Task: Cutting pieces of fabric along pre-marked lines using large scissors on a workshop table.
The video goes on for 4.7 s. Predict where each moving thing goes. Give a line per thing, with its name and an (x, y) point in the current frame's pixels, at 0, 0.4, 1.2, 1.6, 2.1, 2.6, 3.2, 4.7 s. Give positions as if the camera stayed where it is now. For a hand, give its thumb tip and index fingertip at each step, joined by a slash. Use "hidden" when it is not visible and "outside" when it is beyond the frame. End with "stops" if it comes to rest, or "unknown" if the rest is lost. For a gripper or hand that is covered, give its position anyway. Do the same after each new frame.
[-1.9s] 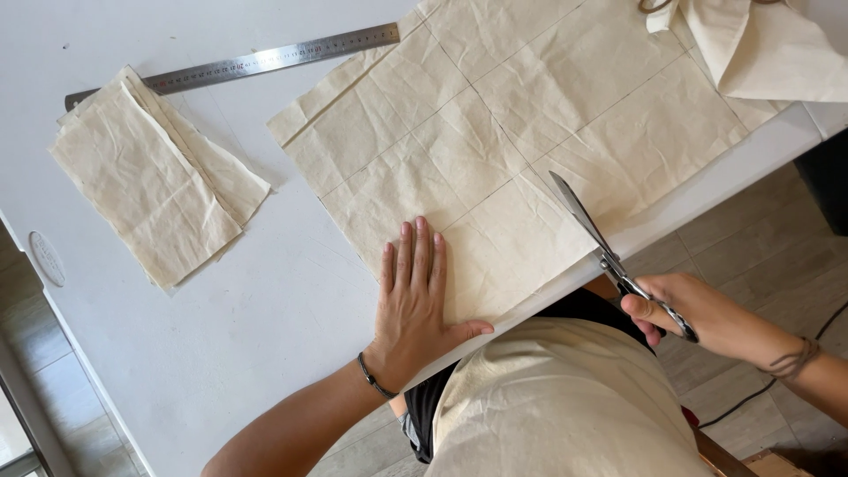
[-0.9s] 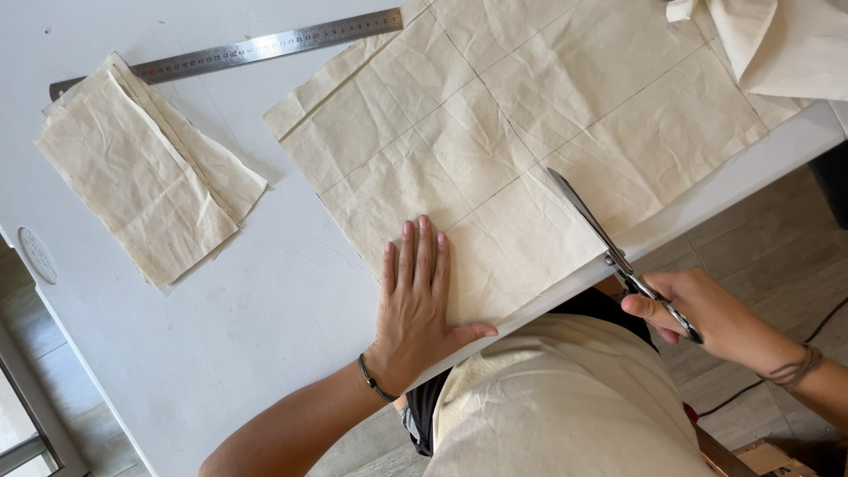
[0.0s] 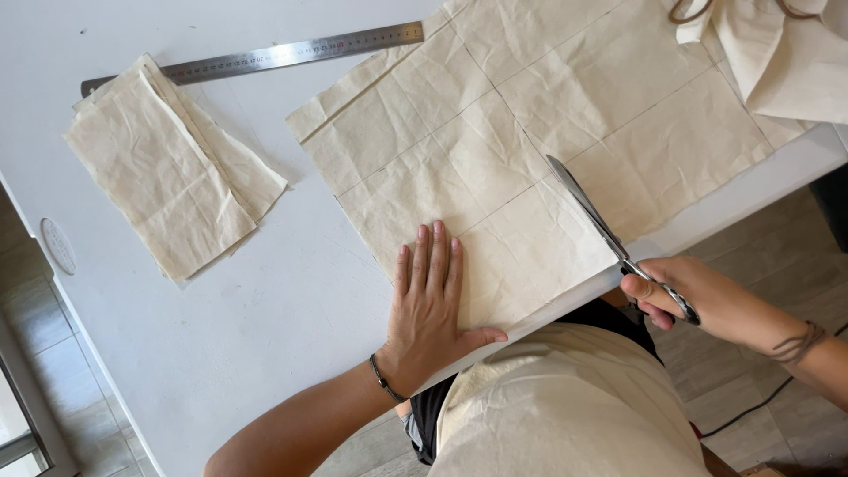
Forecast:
large metal scissors: (623, 256) (620, 255) (612, 245) (597, 218) (593, 215) (595, 217) (577, 191) (558, 176)
right hand: (622, 278)/(663, 312) (615, 273)/(653, 306) (615, 261)/(649, 304) (592, 233)/(637, 266) (588, 240)/(635, 265) (588, 244)/(636, 267) (578, 211)/(618, 253) (556, 190)/(596, 232)

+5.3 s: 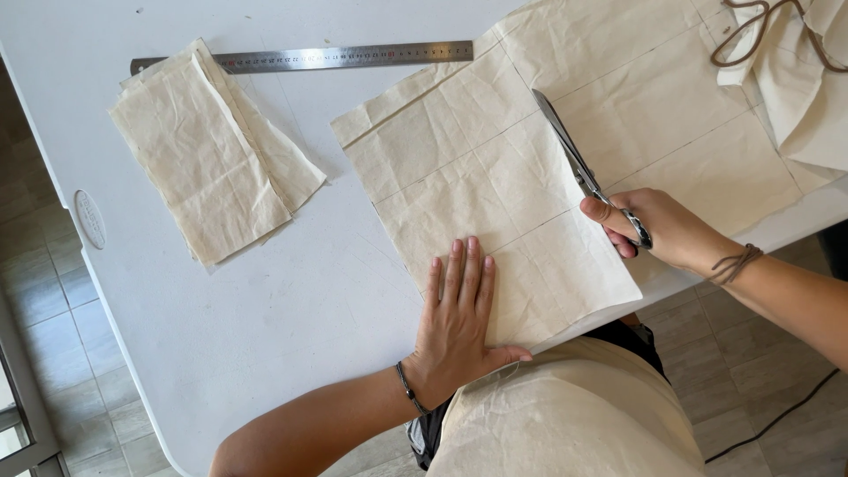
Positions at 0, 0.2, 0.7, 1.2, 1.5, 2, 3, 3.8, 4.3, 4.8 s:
large metal scissors: (588, 182) (588, 182) (584, 175) (576, 158) (575, 158) (572, 158) (562, 139) (543, 113) (542, 115) (535, 102)
right hand: (578, 201)/(628, 244) (578, 204)/(629, 245) (580, 193)/(620, 235) (567, 173)/(614, 217) (564, 179)/(613, 217) (564, 176)/(605, 218) (549, 158)/(601, 193) (534, 125)/(580, 175) (528, 130)/(583, 176) (521, 112)/(571, 163)

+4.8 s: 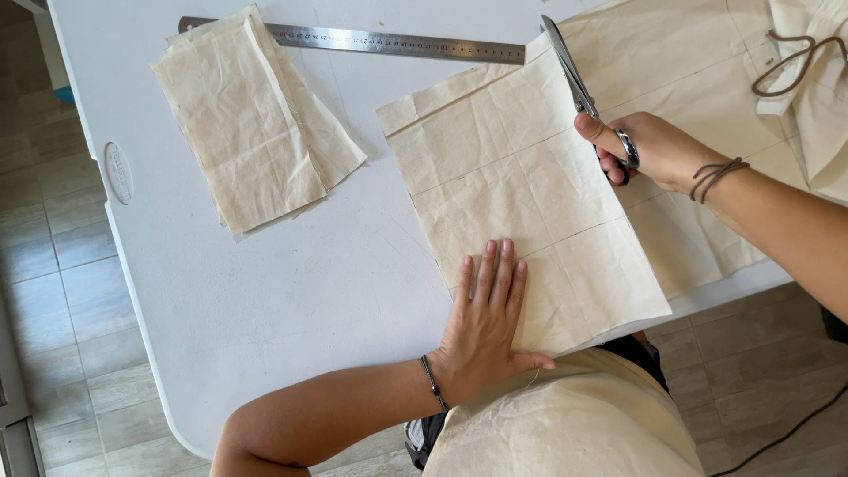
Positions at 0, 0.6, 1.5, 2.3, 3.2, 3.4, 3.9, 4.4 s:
large metal scissors: (587, 106) (584, 103) (583, 98) (678, 228) (632, 258) stops
cream fabric panel with marked lines: (514, 197) (513, 197) (516, 198) (483, 230) stops
left hand: (559, 369)/(524, 259) (560, 367)/(525, 259) (562, 369)/(526, 260) (469, 391)/(454, 290) (567, 342)/(593, 329) stops
right hand: (573, 114)/(614, 170) (566, 121)/(614, 172) (565, 107)/(609, 158) (714, 253)/(736, 249) (672, 274)/(706, 260) (674, 274)/(707, 260) (670, 281)/(703, 259) (668, 279)/(708, 257)

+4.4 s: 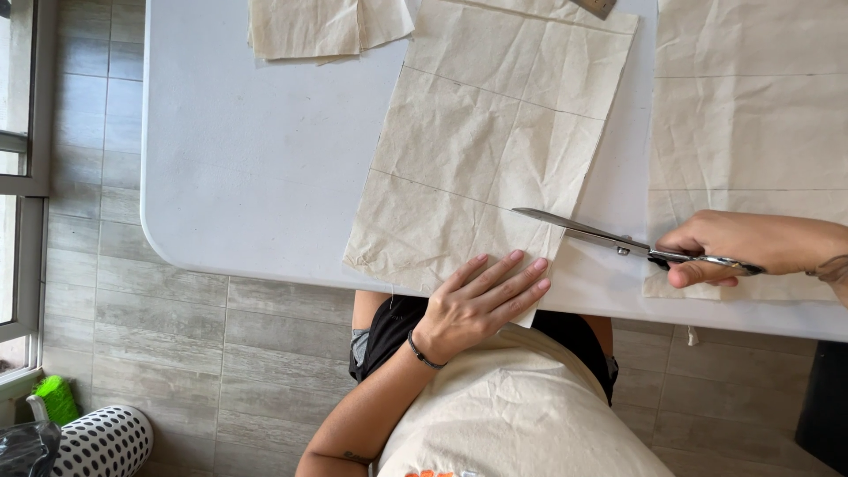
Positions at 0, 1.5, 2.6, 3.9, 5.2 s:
large metal scissors: (629, 245) (598, 238) (593, 236) (579, 228) (557, 217)
right hand: (651, 278)/(703, 272) (619, 278)/(674, 265) (615, 281)/(665, 267) (600, 274)/(650, 250) (583, 270)/(627, 236)

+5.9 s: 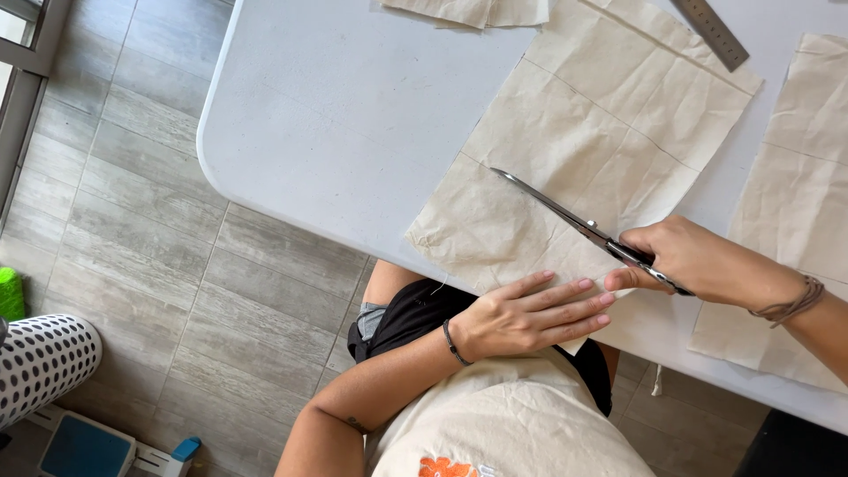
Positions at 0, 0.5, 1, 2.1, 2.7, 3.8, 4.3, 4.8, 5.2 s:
large metal scissors: (594, 235) (594, 233) (584, 229) (559, 212) (553, 210) (538, 191) (718, 114) (690, 130) (727, 155)
cream fabric panel with marked lines: (580, 162) (580, 162) (584, 162) (584, 157) (585, 157) (617, 117) (617, 117) (617, 117) (590, 153)
small cream fabric rectangle: hidden hidden hidden hidden hidden (511, 258) (508, 57) (509, 18) outside
left hand: (580, 322)/(611, 315) (579, 321)/(611, 315) (578, 322)/(611, 316) (584, 322)/(612, 318) (582, 322)/(612, 318) (577, 324)/(611, 319) outside unknown
right hand: (603, 286)/(658, 270) (601, 286)/(658, 273) (591, 277)/(649, 275) (566, 263)/(629, 258) (557, 256)/(610, 255) (550, 232)/(601, 240) (731, 180)/(669, 184) (706, 189)/(648, 195) (751, 219)/(720, 231)

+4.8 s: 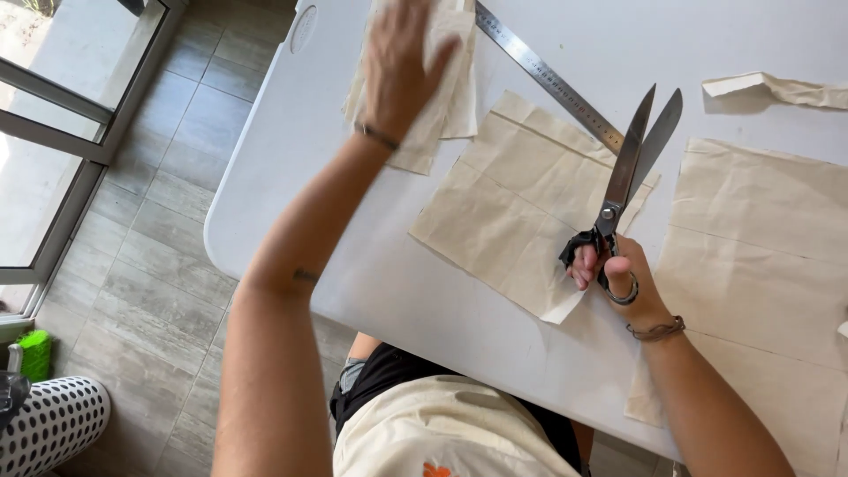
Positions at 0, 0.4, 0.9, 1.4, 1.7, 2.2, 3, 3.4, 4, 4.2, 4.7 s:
large metal scissors: (610, 215) (628, 237) (691, 371) (635, 335) (637, 333) (641, 331) (646, 329) (632, 325) (616, 319) stops
cream fabric panel with marked lines: (530, 205) (515, 236) (492, 268) stops
small cream fabric rectangle: (407, 152) (404, 132) stops
right hand: (625, 265)/(589, 269) (646, 292)/(639, 301) (731, 418)/(759, 422) (657, 376)/(698, 383) (666, 375)/(708, 373) (667, 378)/(711, 368) (674, 386)/(725, 358) (662, 370)/(700, 358) (643, 360)/(689, 347) (643, 363)/(690, 351) (641, 371)/(689, 362)

